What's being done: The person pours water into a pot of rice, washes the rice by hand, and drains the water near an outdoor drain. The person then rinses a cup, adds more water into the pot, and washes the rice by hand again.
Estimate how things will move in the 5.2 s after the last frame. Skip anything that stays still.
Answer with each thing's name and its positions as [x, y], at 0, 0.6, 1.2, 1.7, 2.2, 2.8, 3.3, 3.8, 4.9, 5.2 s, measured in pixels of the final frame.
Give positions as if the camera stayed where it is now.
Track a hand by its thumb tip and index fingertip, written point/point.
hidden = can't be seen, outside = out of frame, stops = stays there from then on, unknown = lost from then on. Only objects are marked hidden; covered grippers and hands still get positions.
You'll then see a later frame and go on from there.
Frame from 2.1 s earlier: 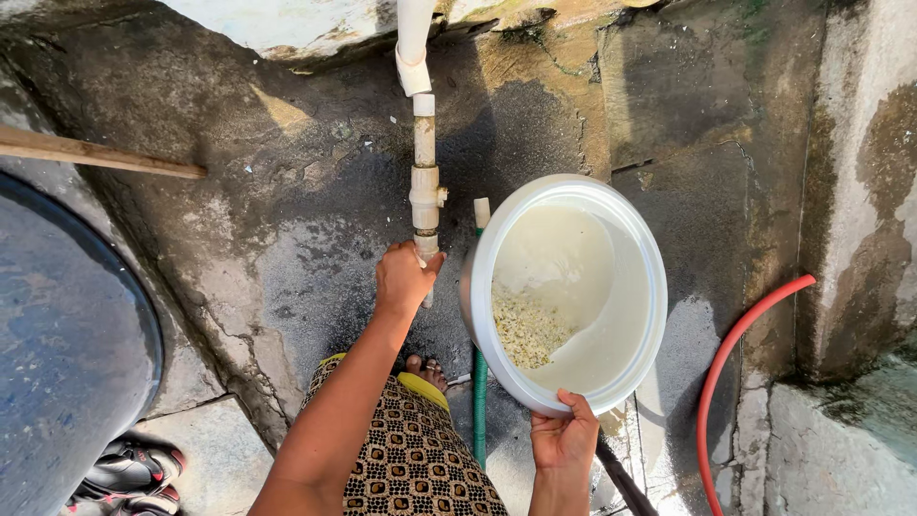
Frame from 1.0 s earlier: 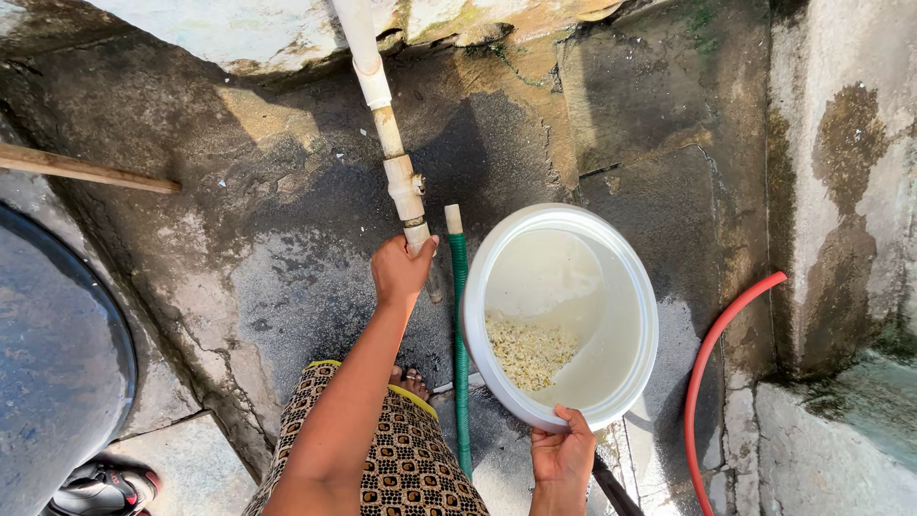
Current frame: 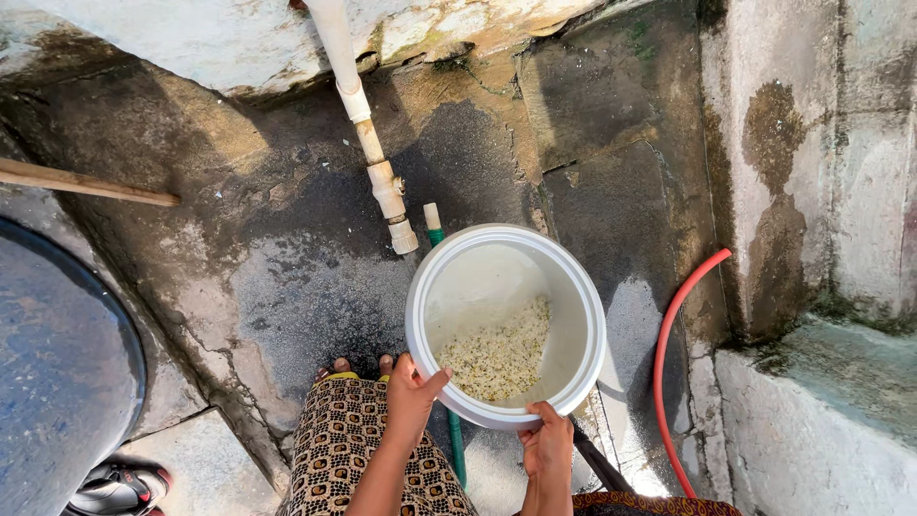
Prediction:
silver metal rice pot: [506, 327] [505, 319] [509, 296] [513, 289] [516, 290] [519, 292] [523, 295] [523, 298] stops
left hand: [448, 371]/[435, 361] [455, 366]/[441, 364] [455, 341]/[442, 342] [460, 333]/[447, 333] [462, 331]/[451, 332] [464, 332]/[453, 332] [464, 332]/[455, 333] [466, 332]/[454, 334] [463, 325]/[420, 302] [463, 324]/[419, 304]
right hand: [537, 403]/[541, 402] [542, 388]/[551, 381] [555, 360]/[569, 348] [561, 354]/[578, 341] [564, 354]/[578, 342] [566, 353]/[583, 340] [567, 357]/[585, 344] [567, 359]/[583, 349] [558, 361]/[575, 351] [558, 360]/[574, 350]

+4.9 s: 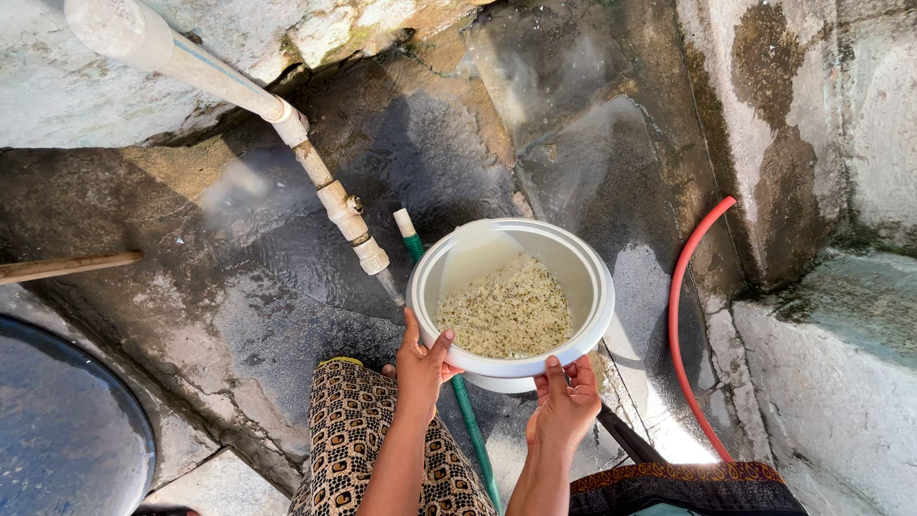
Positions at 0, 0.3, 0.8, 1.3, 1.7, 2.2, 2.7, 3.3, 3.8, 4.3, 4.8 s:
silver metal rice pot: [510, 302] [510, 302] [509, 305] [510, 307] [513, 311] [513, 316] [503, 322] [500, 445] outside hidden hidden
left hand: [450, 333]/[407, 312] [450, 332]/[407, 314] [449, 333]/[405, 316] [449, 335]/[407, 320] [452, 338]/[410, 323] [452, 344]/[411, 330] [441, 379]/[385, 342] [400, 499]/[390, 457] outside unknown
right hand: [552, 359]/[569, 345] [551, 358]/[569, 345] [549, 361]/[567, 345] [548, 363]/[567, 350] [550, 365]/[572, 349] [549, 368]/[571, 352] [554, 382]/[577, 364] outside/[604, 478] outside/[492, 469] outside/[116, 505] unknown

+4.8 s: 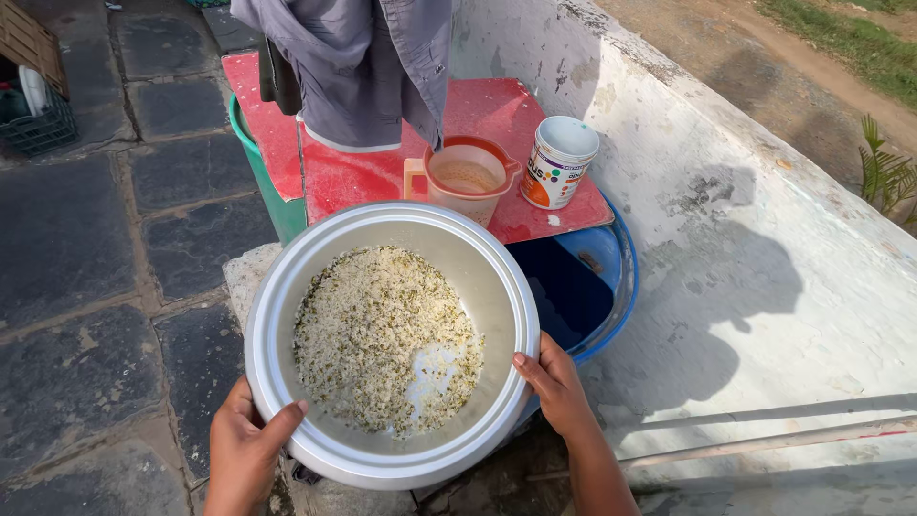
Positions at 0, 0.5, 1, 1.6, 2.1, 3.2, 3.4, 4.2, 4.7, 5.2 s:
silver metal rice pot: [391, 344] [371, 340] [374, 347] [395, 324] stops
white plastic paint tub with orange label: [559, 162] [559, 162] [545, 166] [565, 207] [533, 307] [539, 308] [555, 264] [530, 224] stops
left hand: [300, 407]/[285, 378] [274, 392]/[263, 372] [274, 400]/[254, 383] [308, 367]/[288, 355] [308, 367]/[292, 355] [303, 360]/[289, 353] [301, 361]/[285, 352] [298, 363]/[284, 358] [302, 361]/[288, 362] [303, 357]/[288, 360]
right hand: [519, 353]/[510, 345] [510, 289]/[514, 270] [527, 195]/[538, 163] [572, 215]/[590, 196] [525, 288]/[520, 291] [535, 322]/[532, 297] [561, 286]/[559, 264] [549, 283]/[510, 265] [553, 287]/[500, 276] [507, 306]/[514, 307]

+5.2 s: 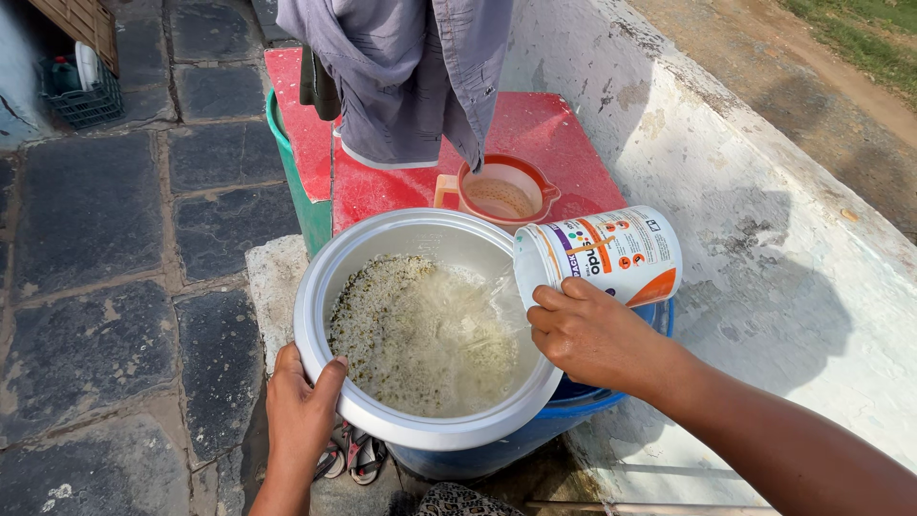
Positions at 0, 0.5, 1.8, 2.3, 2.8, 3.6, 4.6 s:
silver metal rice pot: [431, 333] [431, 329] [424, 333] [421, 336] [412, 342] [439, 344] [416, 351]
white plastic paint tub with orange label: [598, 262] [597, 252] [609, 290] [593, 272] [566, 247] [593, 211] [593, 211]
left hand: [339, 360]/[323, 358] [338, 366]/[324, 361] [326, 369]/[310, 360] [323, 371]/[306, 361] [313, 378]/[297, 365] [333, 383]/[316, 369] [325, 399]/[306, 363]
right hand: [555, 341]/[562, 343] [577, 315]/[560, 301] [600, 335]/[585, 302] [574, 345]/[542, 321] [581, 291]/[558, 274] [507, 383]/[485, 386] [474, 392]/[440, 325]

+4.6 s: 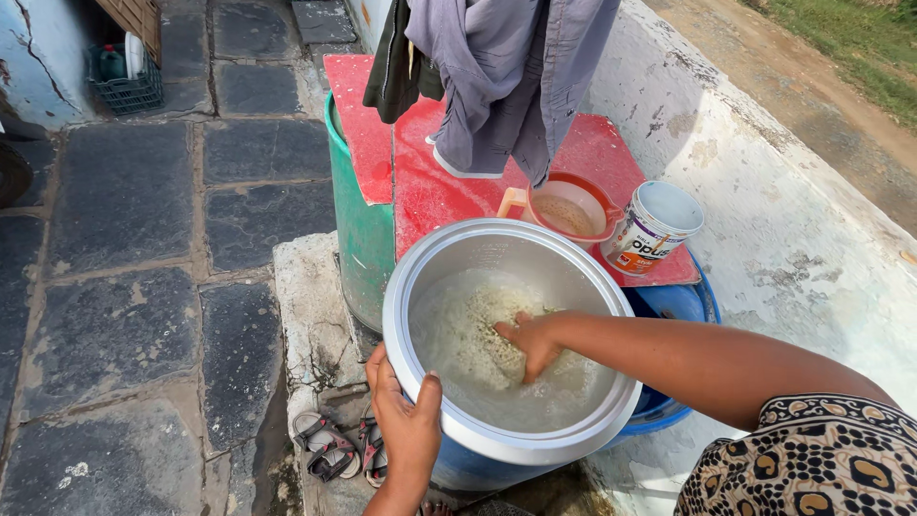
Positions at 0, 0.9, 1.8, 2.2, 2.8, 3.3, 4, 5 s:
right hand: [534, 388]/[498, 325] [495, 307]/[484, 298] [514, 401]/[501, 373] [509, 337]/[492, 320] [490, 344]/[460, 322] [475, 416]/[462, 414] [497, 301]/[488, 285] [493, 375]/[482, 359]

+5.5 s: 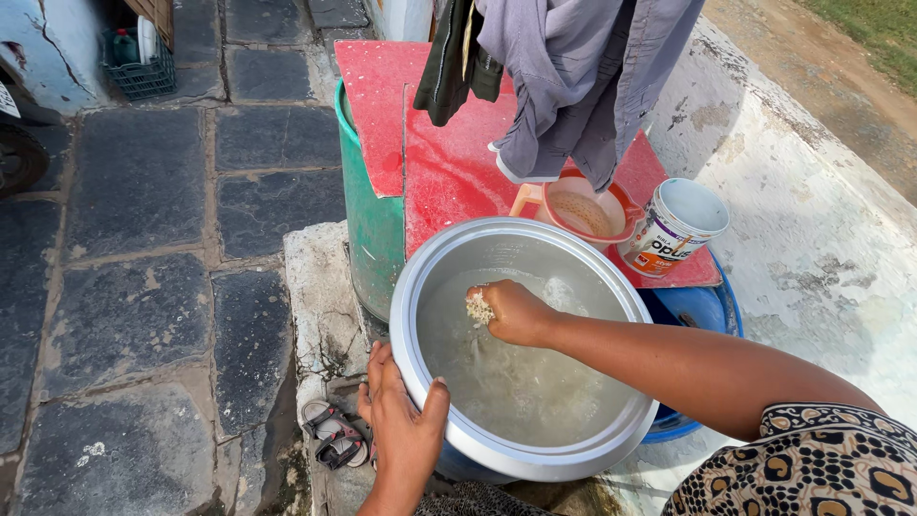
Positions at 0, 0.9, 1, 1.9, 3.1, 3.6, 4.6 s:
right hand: [487, 316]/[471, 308] [497, 417]/[486, 402] [484, 415]/[474, 392] [504, 315]/[463, 296] [498, 318]/[476, 298] [490, 328]/[465, 309] [478, 307]/[484, 307]

